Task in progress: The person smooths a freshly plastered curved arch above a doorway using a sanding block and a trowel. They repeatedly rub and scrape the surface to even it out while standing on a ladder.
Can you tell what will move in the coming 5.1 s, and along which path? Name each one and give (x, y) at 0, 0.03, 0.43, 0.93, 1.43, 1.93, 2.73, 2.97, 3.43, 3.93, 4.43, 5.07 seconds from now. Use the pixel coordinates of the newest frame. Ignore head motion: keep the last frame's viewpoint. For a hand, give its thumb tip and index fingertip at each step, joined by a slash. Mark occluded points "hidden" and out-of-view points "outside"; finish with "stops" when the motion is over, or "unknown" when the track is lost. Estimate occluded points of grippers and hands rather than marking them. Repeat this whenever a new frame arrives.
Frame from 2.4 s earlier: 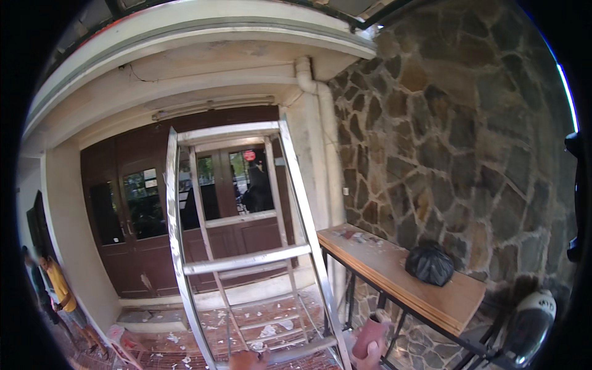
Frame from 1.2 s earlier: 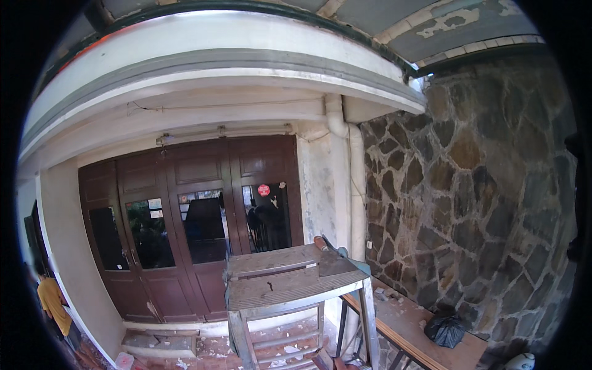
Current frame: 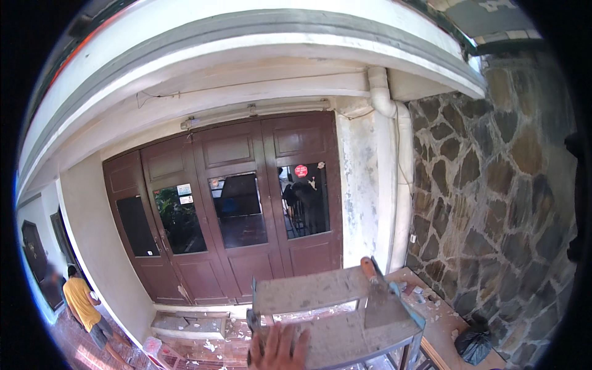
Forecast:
wooden sanding block with sandpaper: hidden hidden hidden (412, 271) (409, 162) (405, 168) (379, 185) (379, 186) (376, 193) (356, 221) (357, 140) (319, 47)
left hand: outside/(304, 334) outside/(303, 334) outside/(306, 340) (408, 296)/(389, 274) (416, 159)/(398, 149) (408, 162)/(386, 148) (379, 185)/(361, 163) (383, 182)/(360, 170) (372, 192)/(354, 180) (354, 218)/(335, 212) (335, 217)/(334, 220) (358, 259)/(344, 258)
right hand: outside outside outside (404, 312)/(415, 257) (416, 195)/(423, 146) (418, 184)/(417, 159) (403, 181)/(398, 183) (402, 181)/(399, 182) (382, 201)/(390, 183) (357, 237)/(368, 205) (360, 152)/(364, 126) (326, 59)/(310, 43)

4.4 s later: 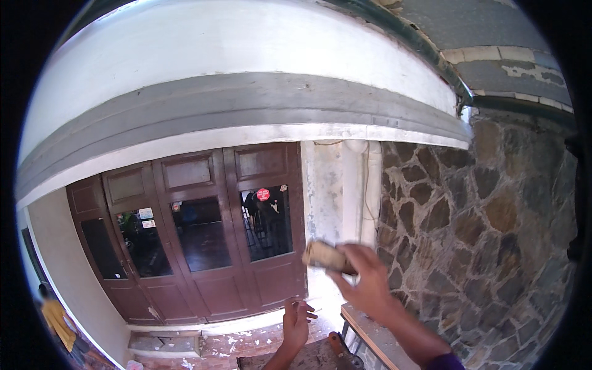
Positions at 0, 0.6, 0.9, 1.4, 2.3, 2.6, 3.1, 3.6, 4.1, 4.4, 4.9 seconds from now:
wooden sanding block with sandpaper: (329, 258) (294, 137) (307, 137) (296, 140) (303, 140) (267, 143) (312, 137) (230, 145) (283, 141) (239, 143) (289, 137)
left hand: (302, 303)/(301, 300) (324, 323)/(311, 318) (321, 322)/(307, 318) (319, 323)/(308, 318) (313, 327)/(302, 333) (313, 327)/(302, 334) (317, 327)/(305, 337) (313, 330)/(302, 339) (304, 334)/(296, 334) (303, 337)/(297, 337) (307, 331)/(293, 338)
right hand: (331, 271)/(339, 242) (302, 151)/(282, 134) (314, 148)/(305, 128) (304, 151)/(290, 137) (306, 149)/(297, 135) (286, 158)/(269, 143) (303, 148)/(290, 134) (262, 153)/(245, 140) (290, 153)/(279, 138) (272, 156)/(251, 144) (294, 153)/(288, 136)

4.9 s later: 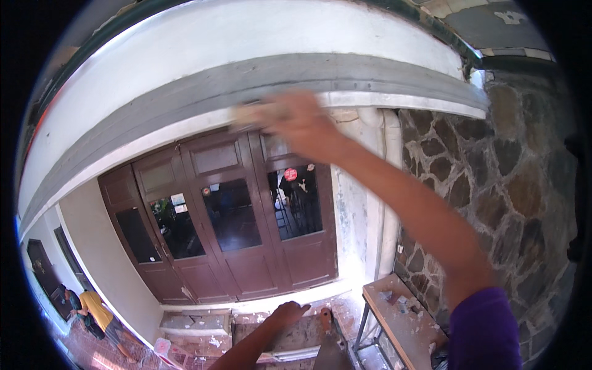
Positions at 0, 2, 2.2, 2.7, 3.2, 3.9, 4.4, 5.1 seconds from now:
wooden sanding block with sandpaper: (259, 115) hidden hidden (316, 63) (205, 22) (174, 68) (189, 46) (173, 29)
left hand: (310, 307)/(298, 313) (297, 307)/(289, 307) (292, 346)/(280, 341) outside/(291, 361) (301, 369)/(287, 356) (309, 369)/(293, 352) (304, 368)/(288, 353) (300, 369)/(287, 358)
right hand: (266, 128)/(259, 114) outside (400, 337)/(398, 342) (314, 82)/(320, 44) (195, 42)/(211, 27) (189, 73)/(175, 58) (201, 59)/(194, 41) (175, 50)/(176, 35)

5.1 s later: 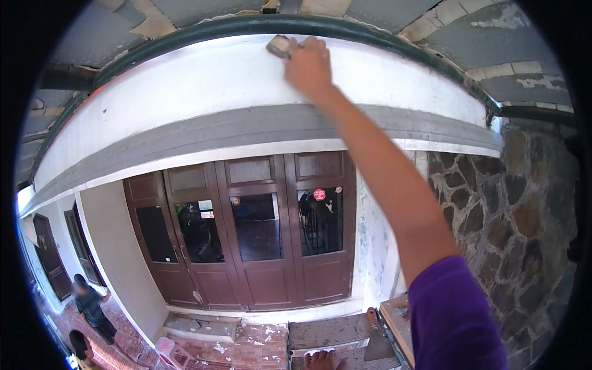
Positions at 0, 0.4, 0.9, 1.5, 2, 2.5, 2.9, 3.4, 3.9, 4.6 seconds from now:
wooden sanding block with sandpaper: (283, 47) (282, 59) (296, 73) (353, 59) (331, 69) (319, 74) (351, 62) (377, 63) (383, 64) (385, 64)
left hand: (345, 360)/(331, 351) (344, 358)/(330, 348) (346, 358)/(331, 346) (346, 358)/(331, 347) (346, 358)/(332, 346) (348, 359)/(332, 346) (349, 358)/(333, 345) (339, 358)/(325, 348) (336, 349)/(325, 355) (333, 350)/(324, 354)
right hand: (283, 68)/(283, 54) (294, 68)/(294, 53) (311, 77)/(311, 63) (352, 73)/(355, 67) (338, 80)/(337, 65) (332, 80)/(318, 65) (348, 77)/(337, 62) (372, 77)/(362, 62) (379, 79)/(370, 66) (384, 80)/(372, 67)

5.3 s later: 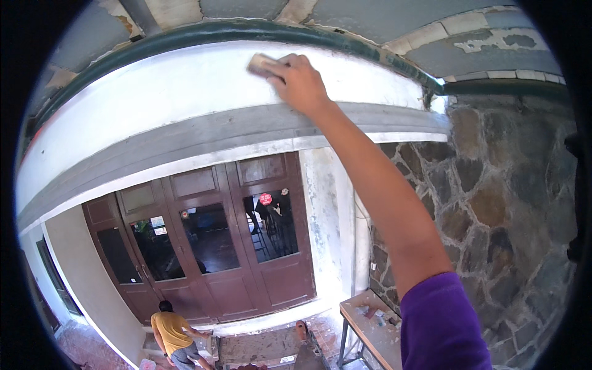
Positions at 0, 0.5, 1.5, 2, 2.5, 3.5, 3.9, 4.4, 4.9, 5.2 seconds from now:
wooden sanding block with sandpaper: (266, 68) (229, 88) outside outside outside (405, 360) (418, 336) (335, 77) (343, 73) (321, 77)
left hand: (264, 368)/outside (258, 364)/(252, 368) (248, 361)/(240, 361) (254, 363)/(246, 364) (258, 366)/(248, 364) (270, 367)/(265, 366) (269, 369)/(264, 367) (280, 365)/(272, 367) (281, 366)/(275, 369) (283, 366)/outside
right hand: (271, 80)/(266, 66) (237, 103)/(222, 88) outside outside outside (404, 364)/(407, 358) (414, 333)/(417, 326) (348, 92)/(344, 73) (347, 86)/(347, 70) (333, 90)/(332, 72)

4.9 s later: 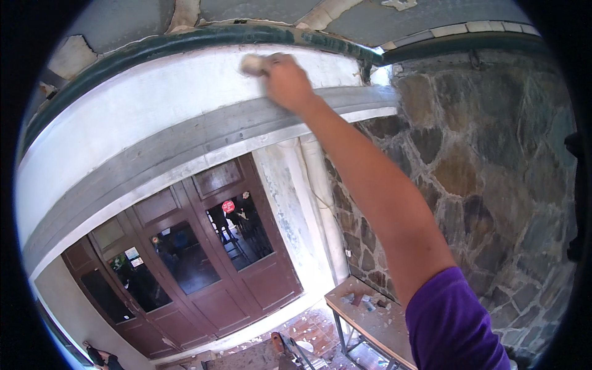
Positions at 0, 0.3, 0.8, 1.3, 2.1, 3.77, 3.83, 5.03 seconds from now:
wooden sanding block with sandpaper: (257, 66) (232, 77) (218, 80) (208, 82) (240, 126) (173, 81) (182, 70) (148, 92)
left hand: outside outside outside outside outside (265, 336)/(259, 343) stops
right hand: (264, 79)/(262, 61) (247, 87)/(244, 68) (229, 94)/(225, 77) (225, 90)/(223, 73) (249, 146)/(249, 128) (187, 87)/(176, 71) (183, 84)/(174, 70) (155, 105)/(146, 94)

